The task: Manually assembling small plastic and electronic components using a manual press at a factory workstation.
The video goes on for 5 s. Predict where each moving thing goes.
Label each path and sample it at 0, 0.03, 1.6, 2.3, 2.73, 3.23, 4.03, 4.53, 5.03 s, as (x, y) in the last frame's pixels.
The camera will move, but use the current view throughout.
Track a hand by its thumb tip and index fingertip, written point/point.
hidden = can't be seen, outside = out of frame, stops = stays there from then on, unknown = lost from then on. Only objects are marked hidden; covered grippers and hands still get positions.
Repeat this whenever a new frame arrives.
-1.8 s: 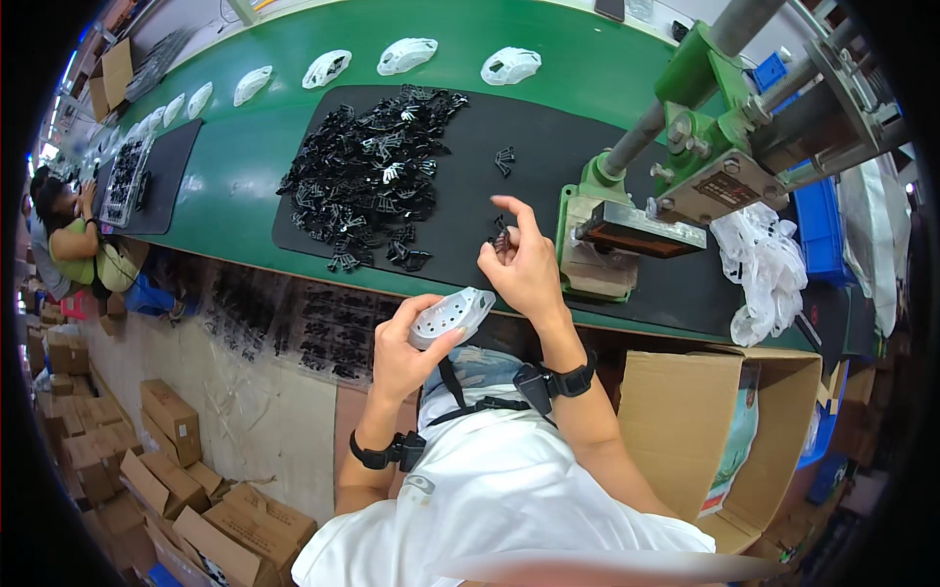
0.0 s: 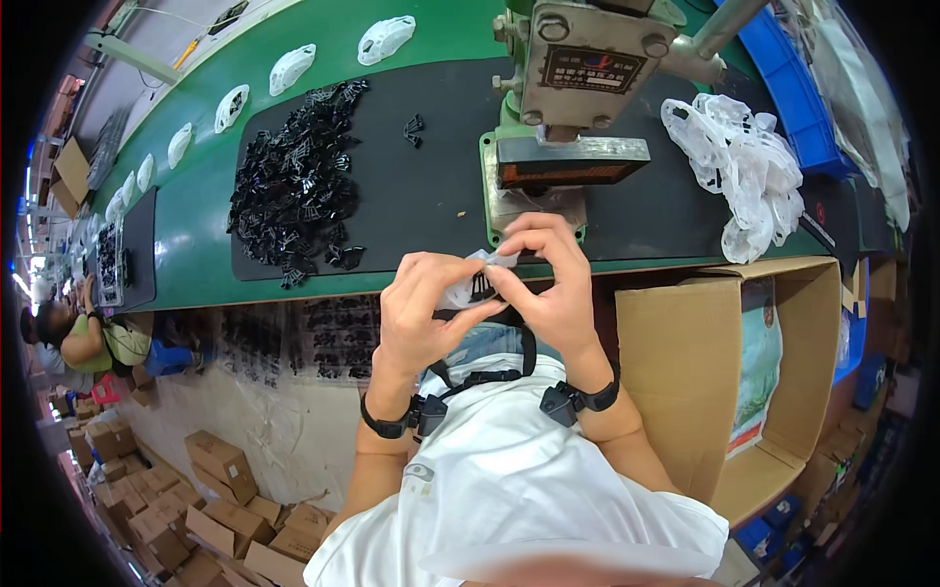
white plastic mouse shell: (473, 282) (478, 282) (547, 171) (541, 170) (453, 181) (409, 35) (382, 44) stops
white plastic mouse shell: hidden hidden hidden hidden hidden hidden (691, 120) (445, 322) (398, 303)
small black plastic insert: (480, 286) (483, 290) (549, 159) (551, 163) hidden hidden hidden hidden hidden
metal press lever with red knob: (724, 26) (724, 26) (824, 62) (715, 223) (765, 8) outside stops
left hand: (495, 305)/(474, 266) (498, 308)/(476, 269) (559, 182)/(522, 139) (562, 181)/(527, 141) (414, 169)/(405, 148) (415, 28)/(398, 32) (477, 280)/(477, 268) (409, 299)/(454, 281) (395, 322)/(364, 292)

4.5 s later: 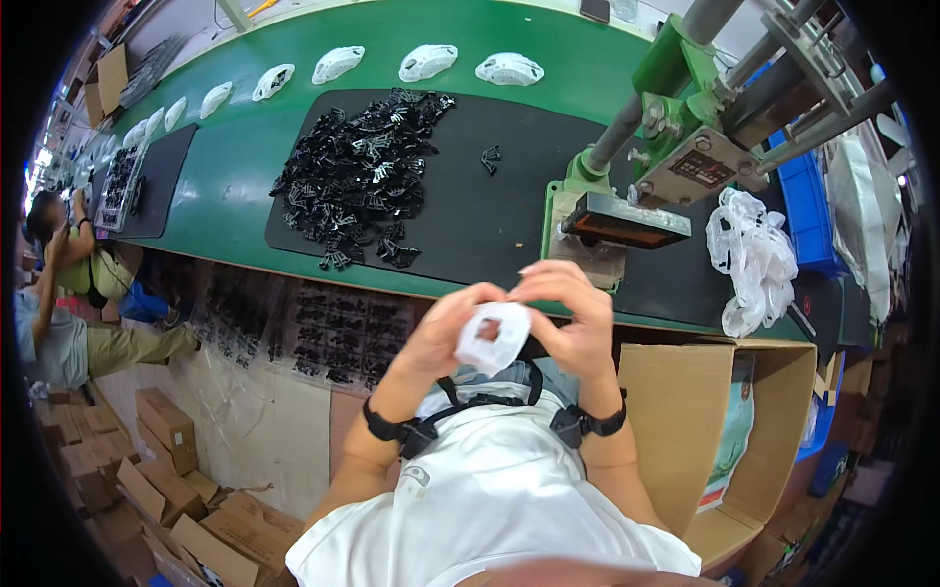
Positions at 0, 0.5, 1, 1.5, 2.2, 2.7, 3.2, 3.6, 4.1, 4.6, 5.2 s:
white plastic mouse shell: (493, 336) (443, 310) (447, 287) (505, 277) (521, 310) (531, 314) (551, 318) (604, 245) (611, 223) (608, 221) (615, 227)
small black plastic insert: (491, 158) (487, 161) (511, 251) (537, 307) (609, 318) (554, 321) (559, 331) (613, 245) (623, 221) stops
metal press lever with red knob: (830, 125) (830, 125) (830, 125) (830, 125) (830, 125) (830, 125) hidden hidden hidden (777, 186) (810, 290)
left hand: (469, 308)/(502, 302) (435, 328)/(413, 292) (448, 312)/(414, 275) (482, 299)/(479, 263) (525, 342)/(500, 317) (535, 344)/(509, 324) (545, 352)/(524, 325) (595, 263)/(596, 224) (611, 242)/(602, 199) (607, 234)/(596, 191) (618, 241)/(599, 198)
right hand: (516, 314)/(518, 298) (483, 174)/(493, 160) (521, 236)/(519, 205) (551, 284)/(548, 264) (588, 322)/(600, 291) (559, 324)/(573, 309) (570, 317)/(581, 300) (622, 252)/(637, 234) (655, 233)/(673, 212) (886, 196)/(863, 128) (840, 426)/(849, 344)

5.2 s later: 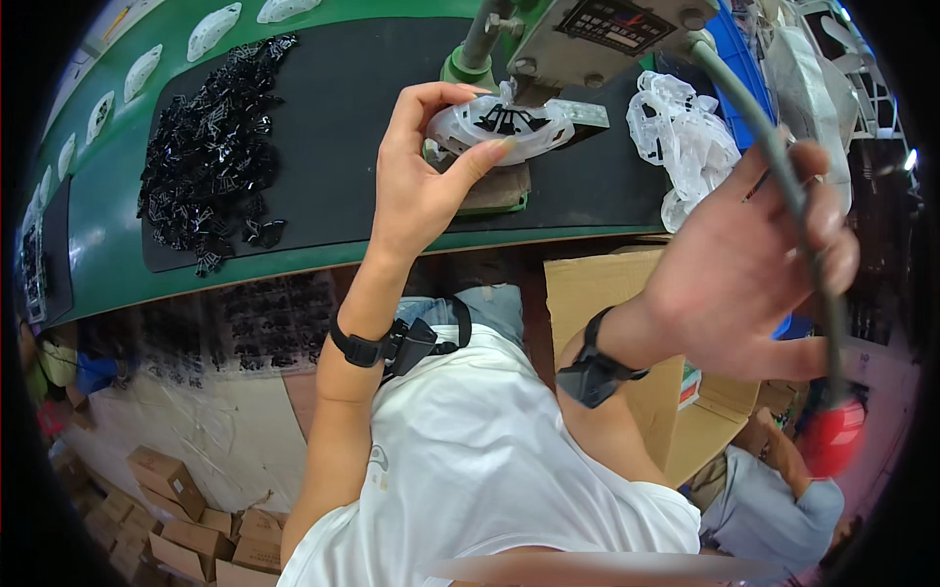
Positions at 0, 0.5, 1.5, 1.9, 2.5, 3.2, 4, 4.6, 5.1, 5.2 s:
white plastic mouse shell: (499, 129) (499, 127) (296, 27) (287, 1) outside stops
white plastic mouse shell: hidden hidden hidden (698, 207) (669, 171) (321, 324) (300, 298) (411, 254) (489, 234) (494, 222)
small black plastic insert: hidden hidden hidden hidden hidden hidden (356, 187) (415, 248) (474, 233) (475, 219)
metal press lever with red knob: (789, 191) (672, 170) outside stops
left hand: (504, 146)/(469, 99) (500, 148)/(472, 98) (234, 47)/(257, 30) outside (367, 206)/(359, 175) (341, 354)/(310, 306) (324, 326)/(295, 283) (414, 281)/(407, 233) (465, 257)/(459, 210) (470, 245)/(465, 197)
right hand: (836, 363)/(845, 265) (668, 285)/(636, 265) (647, 188)/(664, 174) (621, 187)/(650, 177) (663, 240)/(678, 208) (312, 221)/(302, 212) (343, 206)/(336, 181) (429, 243)/(437, 228) (492, 229)/(497, 212) (494, 215)/(499, 198)

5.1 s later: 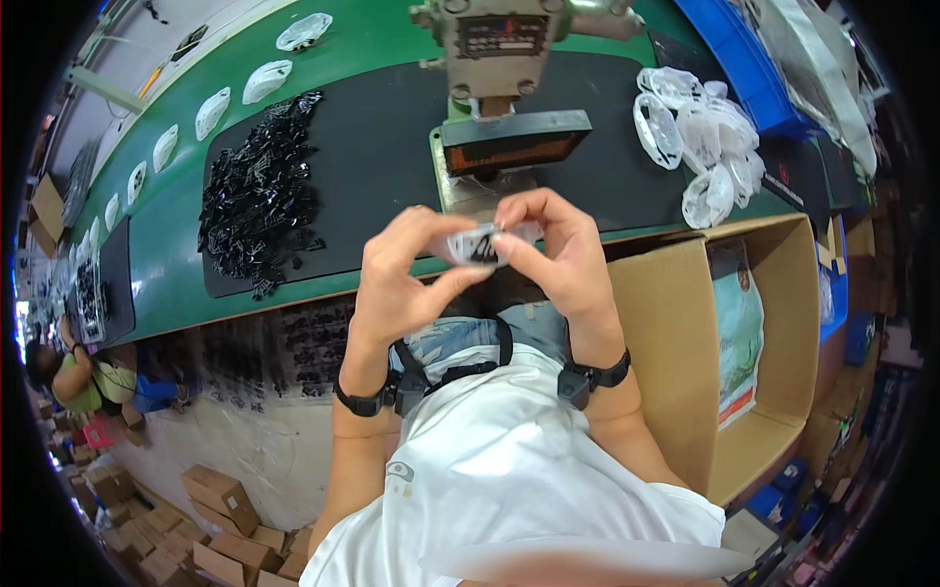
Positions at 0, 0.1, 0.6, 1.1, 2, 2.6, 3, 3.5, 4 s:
white plastic mouse shell: (485, 244) (487, 233) (496, 149) (492, 152) (484, 150) (431, 176) (335, 59) (342, 53) (350, 45)
white plastic mouse shell: (656, 129) (656, 129) (656, 129) (656, 129) (656, 129) (656, 129) (646, 127) (615, 123) (594, 137)
small black plastic insert: (483, 248) (483, 235) (491, 143) (502, 141) (494, 140) hidden hidden hidden hidden
metal press lever with red knob: outside outside outside outside (705, 135) outside stops
left hand: (480, 270)/(468, 229) (483, 259)/(472, 216) (490, 170)/(467, 132) (485, 167)/(462, 126) (493, 167)/(467, 127) (391, 187)/(374, 160) (329, 58)/(339, 55) (381, 90)/(375, 79) (396, 106)/(384, 81)
right hand: (497, 242)/(502, 227) (498, 230)/(503, 215) (556, 149)/(566, 118) unknown

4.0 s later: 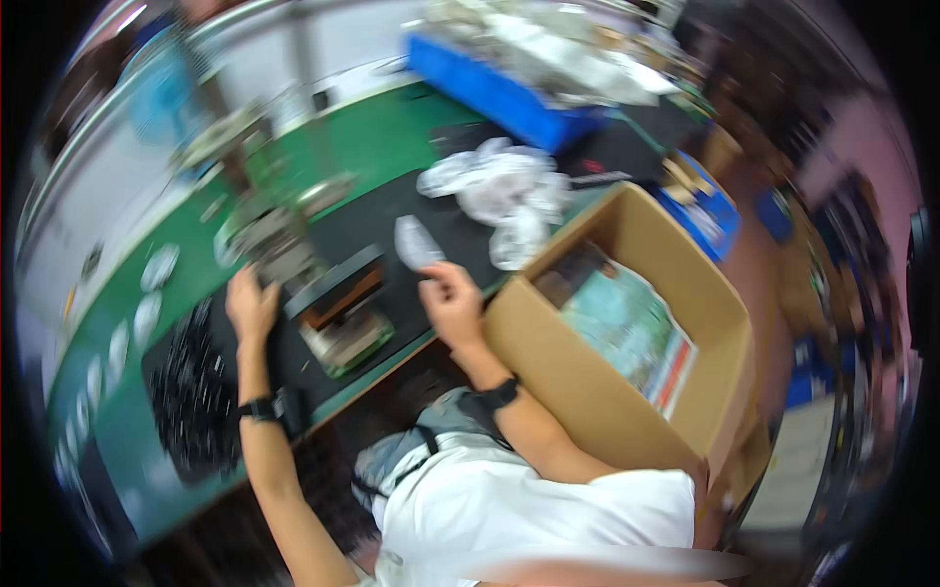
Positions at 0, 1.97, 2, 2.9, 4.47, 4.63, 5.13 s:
white plastic mouse shell: (419, 245) (275, 394) (272, 402) (321, 403) (321, 378) (322, 377) (349, 374)
small black plastic insert: hidden (330, 391) (331, 391) (347, 391) (328, 382) (335, 380) (353, 390)
left hand: (272, 283)/(256, 265) (298, 415)/(278, 404) (295, 421)/(275, 410) (346, 417)/(308, 396) (341, 391)/(310, 382) (340, 389)/(313, 380) (367, 391)/(338, 374)
right hand: (433, 284)/(431, 272) (335, 386)/(331, 380) (334, 386)/(330, 382) (353, 388)/(350, 377) (338, 370)/(341, 360) (343, 370)/(345, 356) (357, 383)/(356, 371)

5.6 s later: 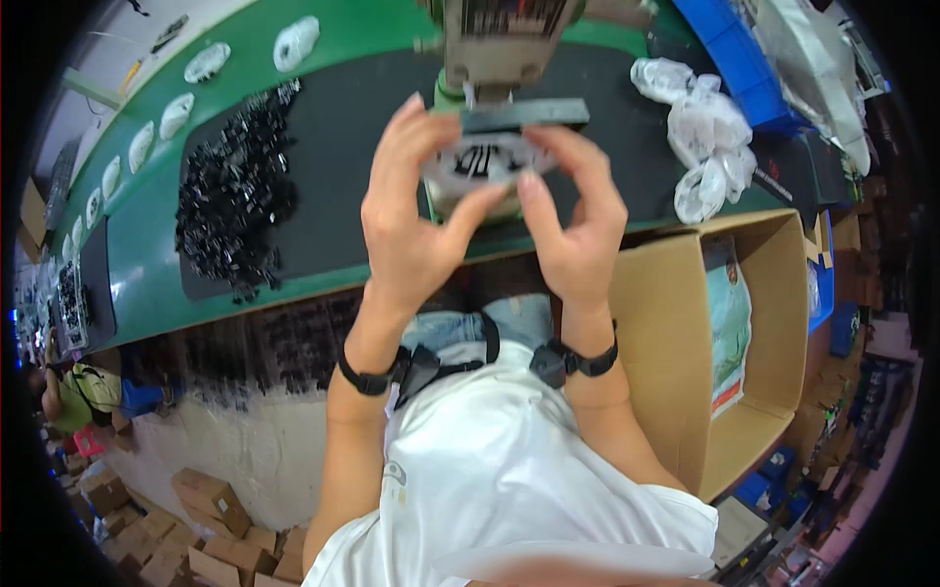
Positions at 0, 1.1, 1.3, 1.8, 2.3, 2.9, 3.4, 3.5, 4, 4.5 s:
white plastic mouse shell: (486, 161) (483, 134) (480, 140) (487, 138) (488, 149) (325, 24) (335, 24) stops
white plastic mouse shell: hidden hidden hidden hidden hidden (693, 128) (727, 78) (731, 170) (427, 332) (401, 365)
small black plastic insert: (482, 160) (491, 124) (489, 132) (496, 131) (490, 145) hidden hidden hidden hidden hidden
metal press lever with red knob: hidden (766, 53) (715, 154) (669, 155) outside outside outside outside outside hidden
left hand: (487, 180)/(451, 127) (505, 156)/(457, 108) (509, 158)/(459, 110) (508, 163)/(459, 118) (501, 169)/(454, 125) (308, 22)/(313, 21) (366, 98)/(361, 68) (419, 195)/(427, 152) (433, 364)/(420, 334) (409, 385)/(393, 358)

